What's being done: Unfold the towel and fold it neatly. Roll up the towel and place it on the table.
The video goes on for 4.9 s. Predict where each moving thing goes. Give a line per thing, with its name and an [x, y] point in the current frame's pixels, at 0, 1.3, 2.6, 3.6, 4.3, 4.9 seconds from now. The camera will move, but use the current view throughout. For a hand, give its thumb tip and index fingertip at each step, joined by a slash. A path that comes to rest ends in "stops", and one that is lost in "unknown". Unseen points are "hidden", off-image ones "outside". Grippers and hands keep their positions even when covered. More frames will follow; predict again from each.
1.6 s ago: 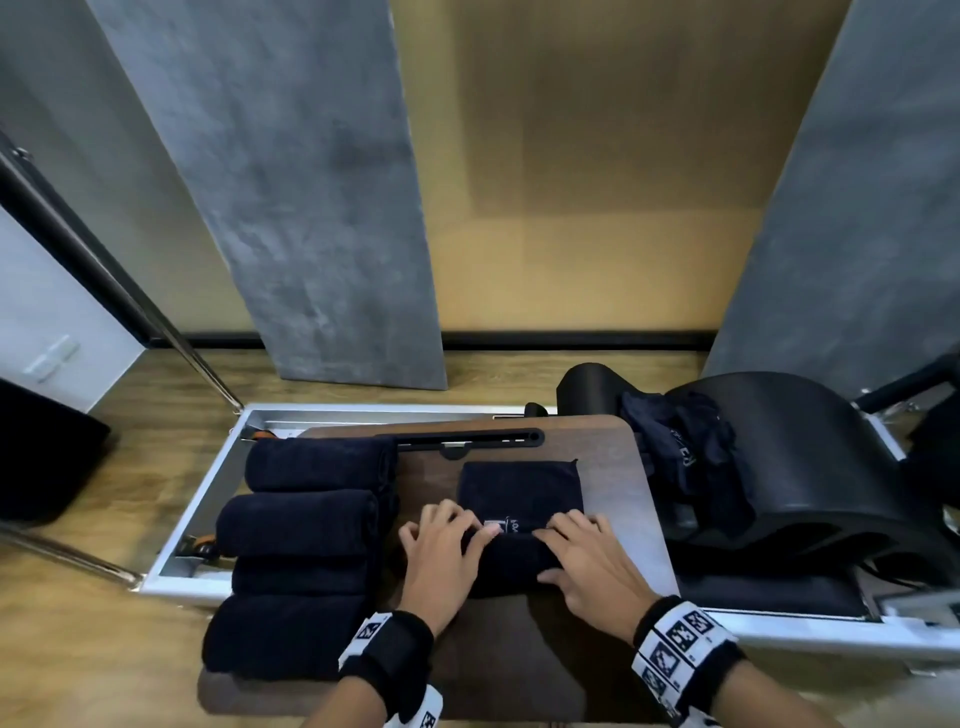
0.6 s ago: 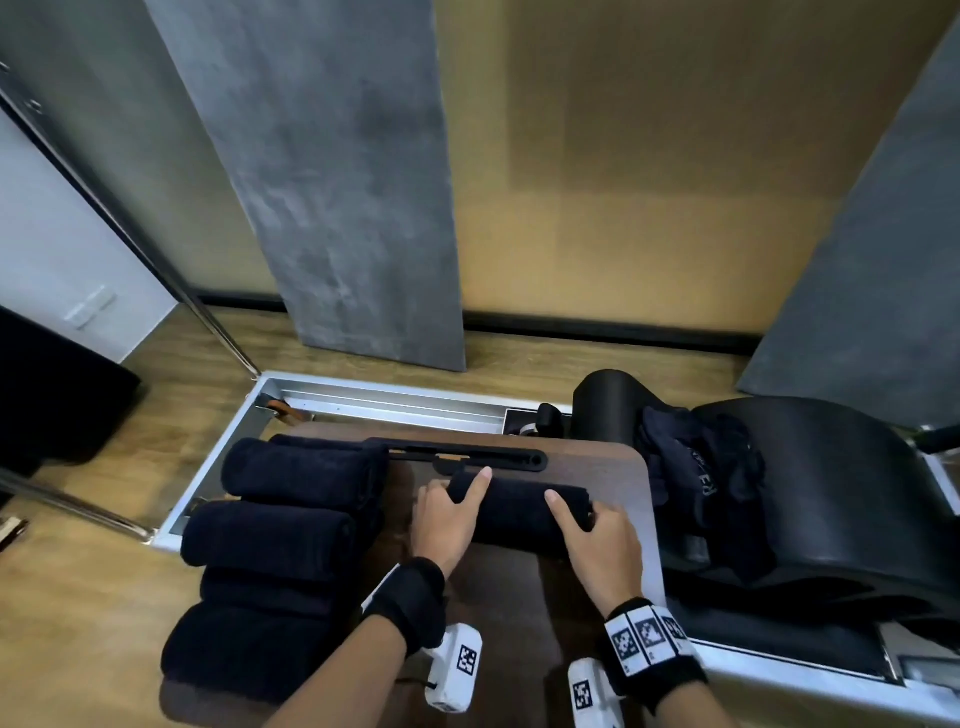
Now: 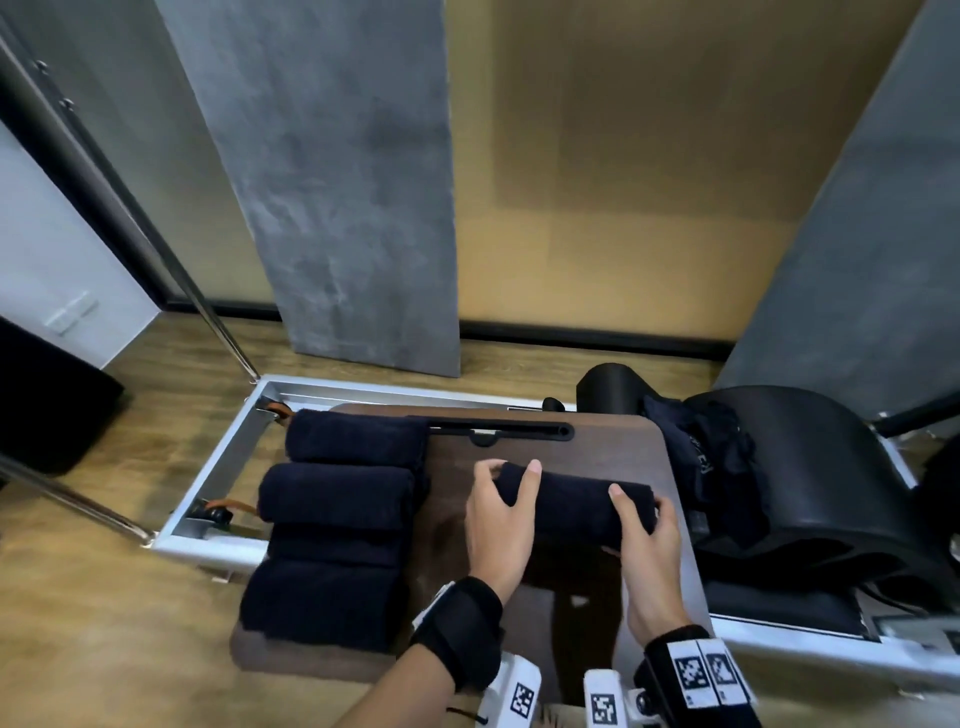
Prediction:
dark navy towel: [576, 506] [347, 545] [305, 537] stops
dark navy towel with white logo: [702, 455] [702, 455] [702, 455] [719, 432] [794, 404] outside
left hand: [529, 465]/[507, 464] [235, 562]/[223, 554] [791, 680]/[792, 704] [762, 470]/[752, 472] [793, 377]/[799, 370] outside
right hand: [612, 492]/[625, 487] [353, 557]/[383, 534] [863, 693]/[840, 694] [832, 479]/[821, 484] [822, 428]/[815, 387] outside

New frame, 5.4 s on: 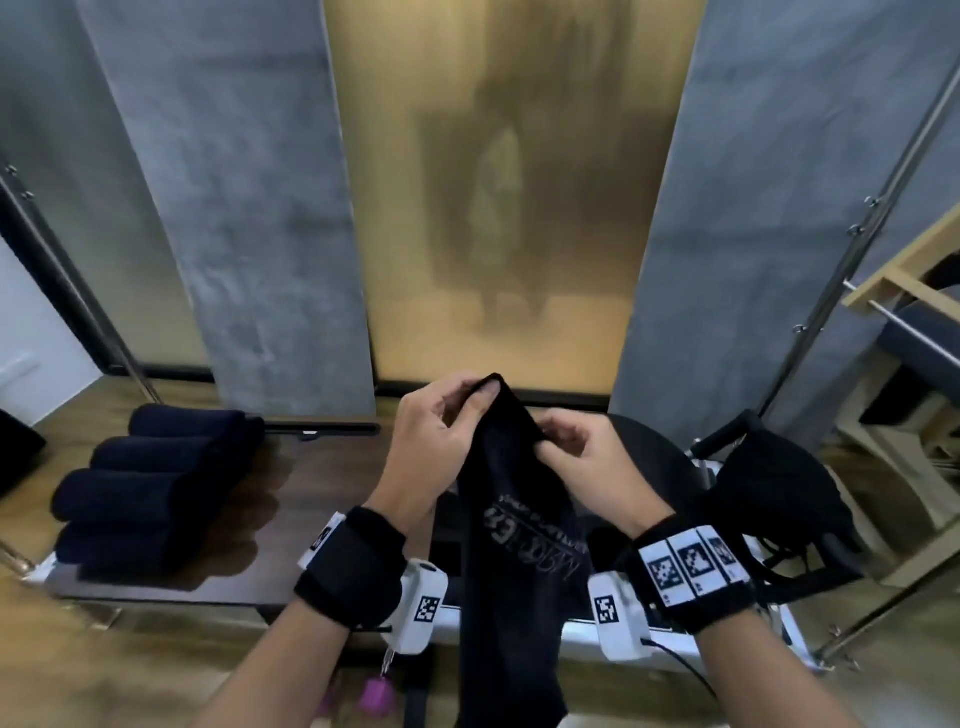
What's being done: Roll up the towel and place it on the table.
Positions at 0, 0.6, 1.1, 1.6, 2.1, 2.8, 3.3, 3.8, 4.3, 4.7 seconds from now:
dark navy towel with white logo: [518, 555] [212, 639] [82, 615] [222, 558] [336, 481] [335, 504] [315, 527] [309, 526] [310, 513] [324, 521]
left hand: [485, 388]/[491, 401] [93, 493]/[111, 497] outside/[2, 495] [151, 421]/[167, 431] [273, 396]/[281, 405] [297, 455]/[301, 458] [211, 590]/[197, 605] [214, 571]/[206, 587] [289, 442]/[290, 439] [266, 550]/[256, 548]
right hand: [532, 449]/[519, 447] [416, 542]/[403, 542] [331, 500]/[333, 512] [391, 427]/[386, 430] [427, 401]/[425, 404] [418, 465]/[414, 454] [397, 588]/[401, 584] [395, 573]/[397, 581] [365, 442]/[373, 437] [374, 556]/[388, 557]

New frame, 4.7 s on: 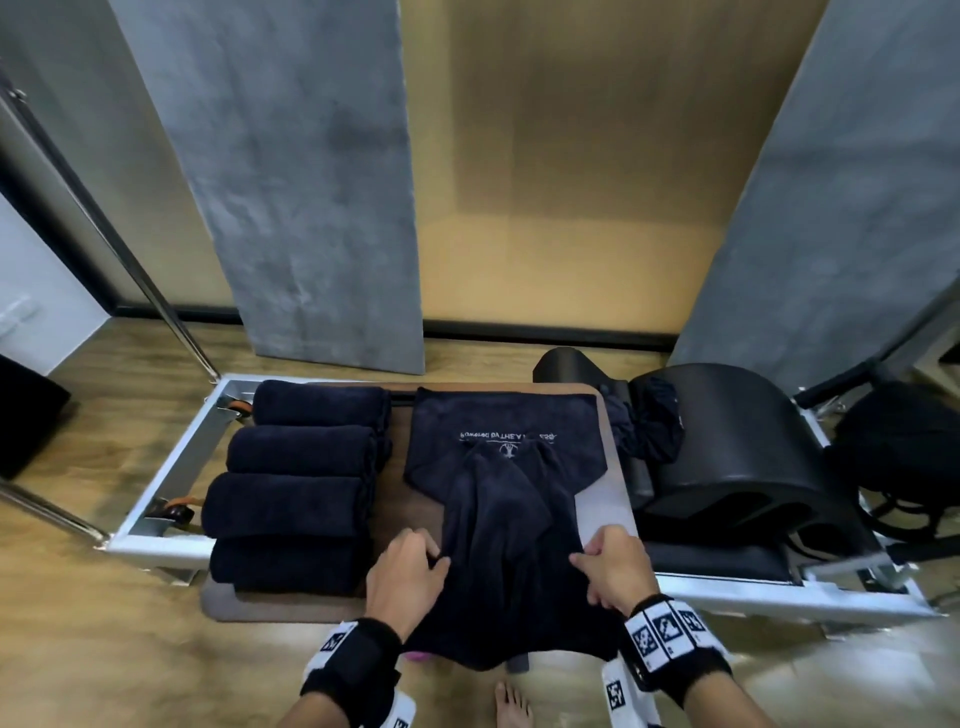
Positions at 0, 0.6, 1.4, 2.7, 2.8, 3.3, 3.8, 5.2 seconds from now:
dark navy towel with white logo: [507, 518] [510, 522] [508, 508] [513, 460] [515, 460] [524, 453] [530, 396] [541, 548]
left hand: [449, 555]/[436, 553] [453, 618]/[462, 597] [443, 564]/[447, 571] [434, 394]/[428, 397] [433, 396]/[429, 397] [441, 376]/[431, 378] [408, 354]/[386, 354] [347, 388]/[341, 392]
right hand: [575, 557]/[595, 560] [598, 605]/[596, 574] [605, 599]/[591, 591] [576, 394]/[579, 394] [578, 398]/[579, 394] [614, 396]/[610, 391] [677, 360]/[679, 353] [728, 388]/[731, 397]

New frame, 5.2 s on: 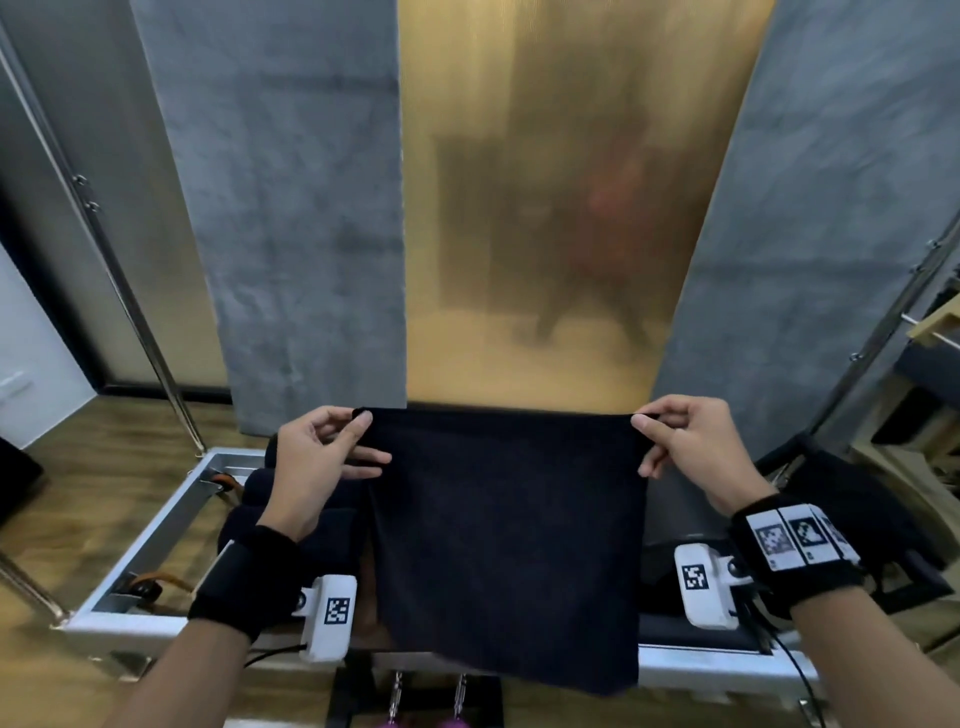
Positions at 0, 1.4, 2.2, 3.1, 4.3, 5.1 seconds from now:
dark navy towel with white logo: [507, 540] [502, 534] [498, 538] [492, 530] [494, 521] [483, 529]
left hand: [365, 417]/[359, 422] [405, 487]/[408, 491] [475, 507]/[469, 504] [484, 521]/[469, 489] [444, 486]/[435, 462] [489, 575]/[480, 540]
right hand: [638, 420]/[640, 426] [586, 498]/[587, 503] [568, 487]/[582, 501] [593, 484]/[600, 480] [563, 481]/[565, 472] [521, 619]/[504, 605]

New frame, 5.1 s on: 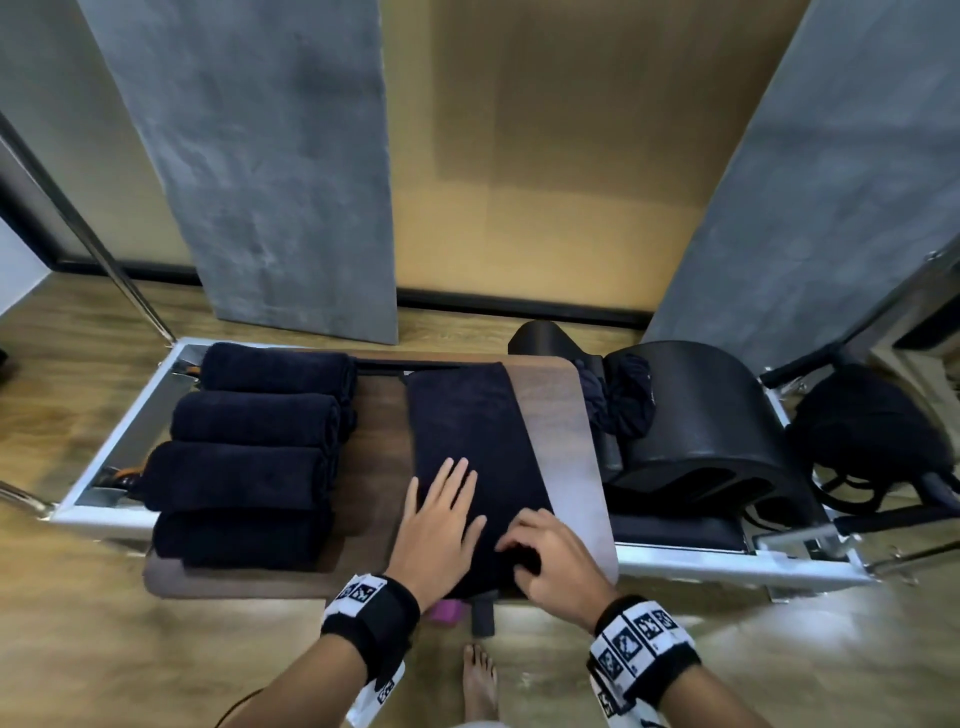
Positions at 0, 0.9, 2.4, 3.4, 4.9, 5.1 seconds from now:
left hand: [483, 519]/[473, 476] [407, 576]/[423, 576] [452, 554]/[453, 541] [437, 498]/[449, 495] [453, 411]/[441, 397] [458, 389]/[444, 396]
right hand: [519, 570]/[500, 552] [510, 589]/[484, 557] [507, 567]/[488, 531] [480, 538]/[492, 506] [505, 459]/[504, 417] [515, 426]/[527, 397]

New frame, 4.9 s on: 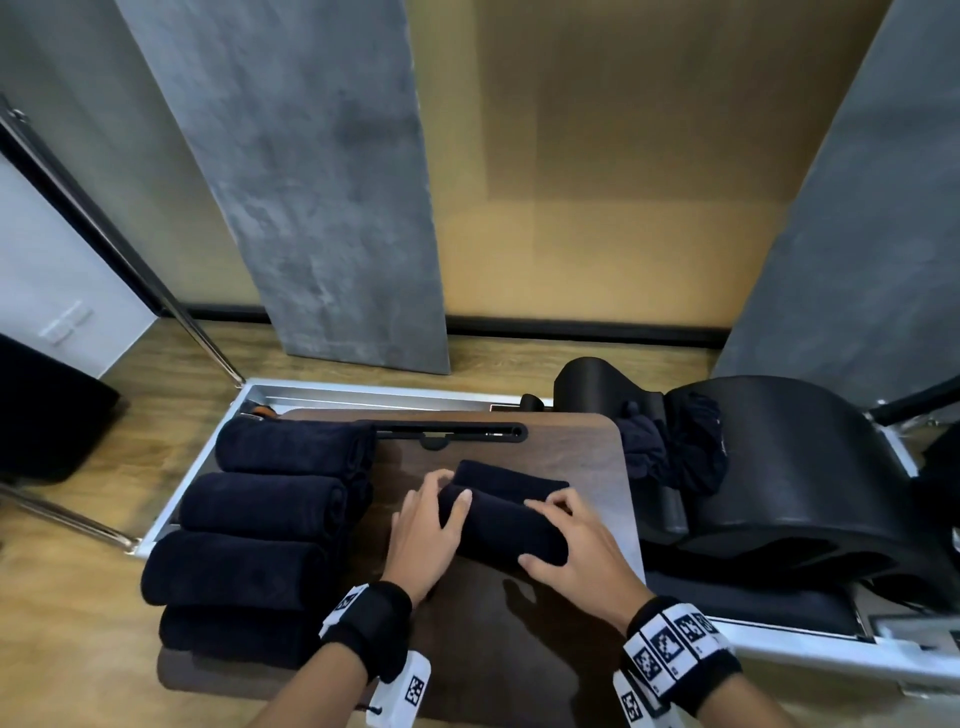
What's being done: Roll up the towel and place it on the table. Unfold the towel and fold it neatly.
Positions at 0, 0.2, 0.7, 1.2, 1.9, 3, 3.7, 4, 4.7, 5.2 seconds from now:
dark navy towel with white logo: [507, 518] [514, 515] [521, 509] [496, 438] [340, 449] [291, 452] stops
dark navy towel: [675, 444] [675, 444] [675, 444] [675, 444] [675, 444] [675, 444] [675, 444] [675, 433] [716, 416] [850, 674]
left hand: [466, 493]/[455, 473] [471, 467]/[461, 470] [476, 463]/[463, 478] [400, 379]/[392, 396] [194, 423]/[194, 414] [647, 637]/[628, 668] [767, 501]/[768, 514] [668, 438]/[663, 449] [777, 443]/[779, 434] [952, 644]/[947, 612]
right hand: [521, 556]/[523, 501] [535, 514]/[552, 475] [544, 484]/[569, 500] [486, 421]/[492, 406] [280, 440]/[329, 411] [704, 655]/[689, 657] [845, 571]/[829, 574] [791, 485]/[781, 491] [848, 460]/[820, 429] [937, 638]/[929, 631]

